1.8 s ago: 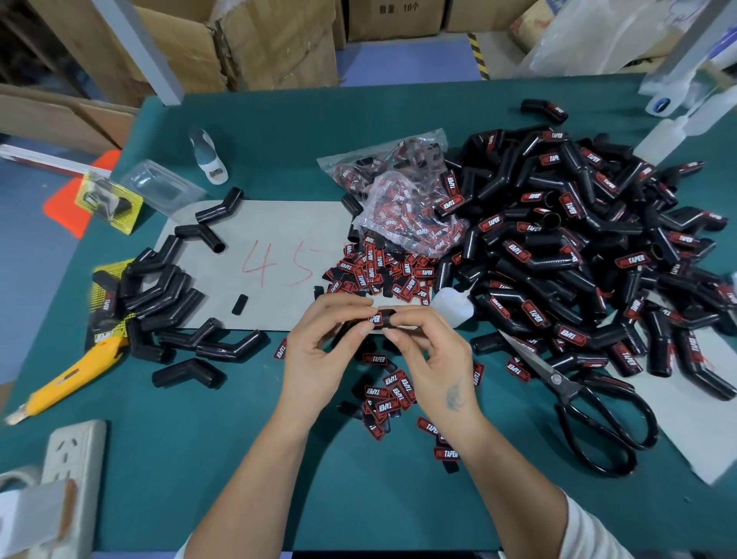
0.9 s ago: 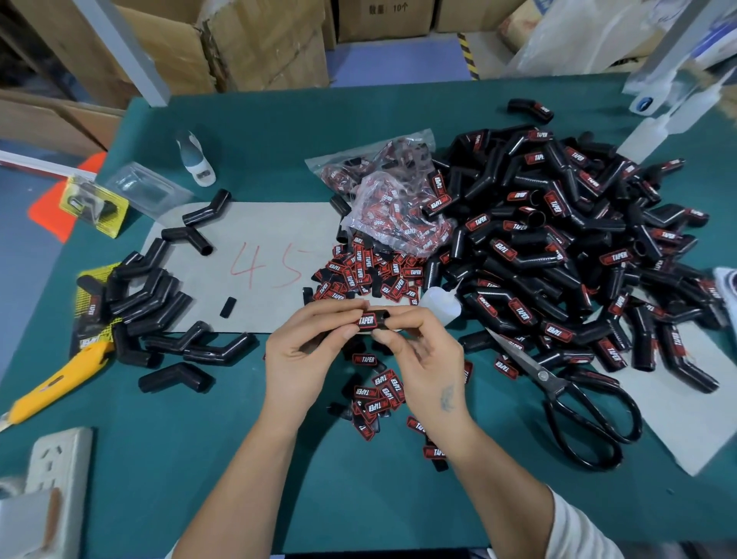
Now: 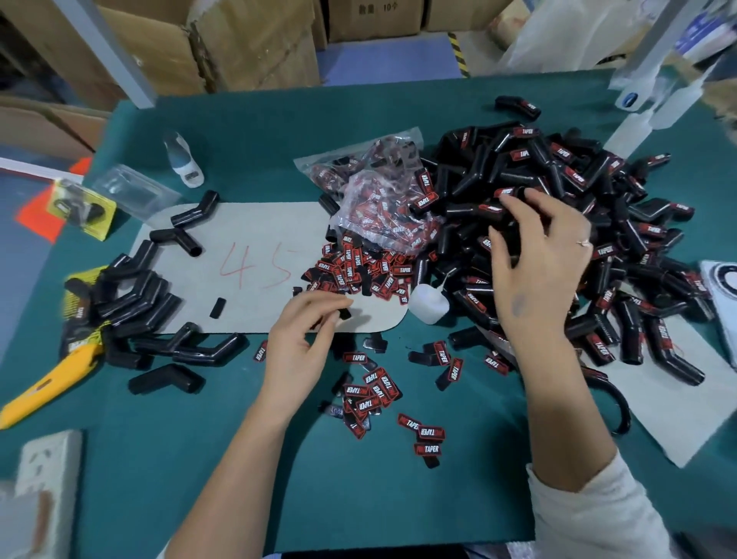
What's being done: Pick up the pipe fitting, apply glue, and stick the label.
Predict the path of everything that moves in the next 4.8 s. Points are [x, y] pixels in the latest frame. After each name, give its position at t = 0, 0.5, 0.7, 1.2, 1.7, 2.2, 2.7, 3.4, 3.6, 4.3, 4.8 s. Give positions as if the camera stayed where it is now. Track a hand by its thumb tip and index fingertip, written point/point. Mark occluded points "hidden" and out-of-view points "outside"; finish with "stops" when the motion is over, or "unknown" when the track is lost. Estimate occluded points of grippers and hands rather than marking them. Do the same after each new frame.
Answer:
plain black elbow pipe fitting: [213, 354] [217, 350] [219, 336] [339, 304] [327, 296] [338, 300] [329, 293] [323, 290] [326, 290] stops
white plastic glue bottle: [428, 303] [428, 303] [426, 301] [417, 294] [436, 289] [419, 294] [434, 292] [435, 296] stops
left hand: [332, 313]/[348, 304] [234, 366]/[213, 345] [229, 342]/[217, 328] [335, 297]/[344, 270] [330, 307]/[324, 280] [332, 307]/[336, 283] [325, 308]/[326, 277] [320, 302]/[321, 278] [327, 304]/[324, 279] stops
right hand: [504, 230]/[513, 200] [416, 312]/[437, 256] [422, 325]/[426, 282] [417, 299]/[422, 276] [436, 282]/[428, 266] [413, 295]/[411, 275] [418, 297]/[431, 277] [418, 298]/[436, 276] [421, 297]/[436, 278] [422, 302]/[438, 281] [421, 304]/[436, 282]

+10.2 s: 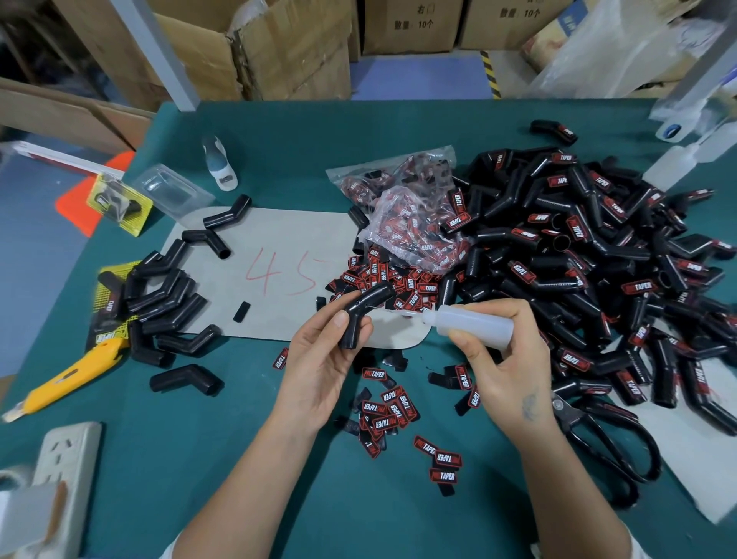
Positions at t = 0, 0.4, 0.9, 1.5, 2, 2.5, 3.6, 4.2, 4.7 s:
white plastic glue bottle: [473, 326] [471, 327] [476, 325] [477, 327] [481, 325] [482, 326] stops
right hand: [457, 326]/[474, 308] [457, 325]/[473, 308] [459, 325]/[478, 306] [460, 330]/[477, 309] [464, 329]/[482, 308] [466, 326]/[485, 307] stops

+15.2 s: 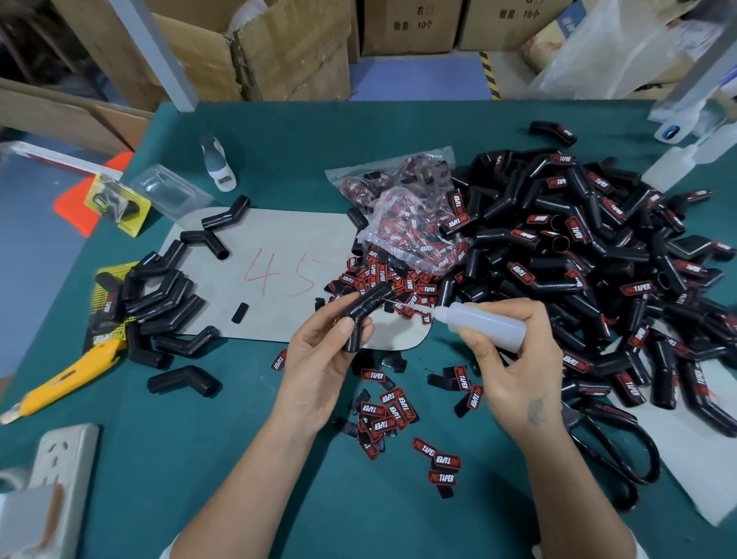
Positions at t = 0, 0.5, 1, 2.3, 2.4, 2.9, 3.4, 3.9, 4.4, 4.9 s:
plain black elbow pipe fitting: [360, 309] [359, 308] [340, 298] [338, 304] [342, 305] [350, 317] [339, 310] [341, 308] [343, 308] [350, 317]
white plastic glue bottle: [485, 326] [483, 327] [461, 325] [452, 331] stops
left hand: [359, 321]/[358, 300] [356, 322]/[357, 298] [328, 308]/[332, 287] [337, 306]/[331, 289] [339, 308]/[333, 289] [342, 314]/[336, 287] [336, 308]/[314, 273] [336, 308]/[332, 281] [338, 309]/[334, 285] [353, 313]/[351, 290]
right hand: [466, 328]/[486, 308] [466, 327]/[485, 308] [438, 329]/[456, 295] [383, 375]/[386, 367] [376, 378]/[384, 369] [374, 373]/[374, 366] [385, 372]/[378, 370] [380, 373]/[380, 372] [399, 387]/[383, 376] [386, 367]/[393, 364]

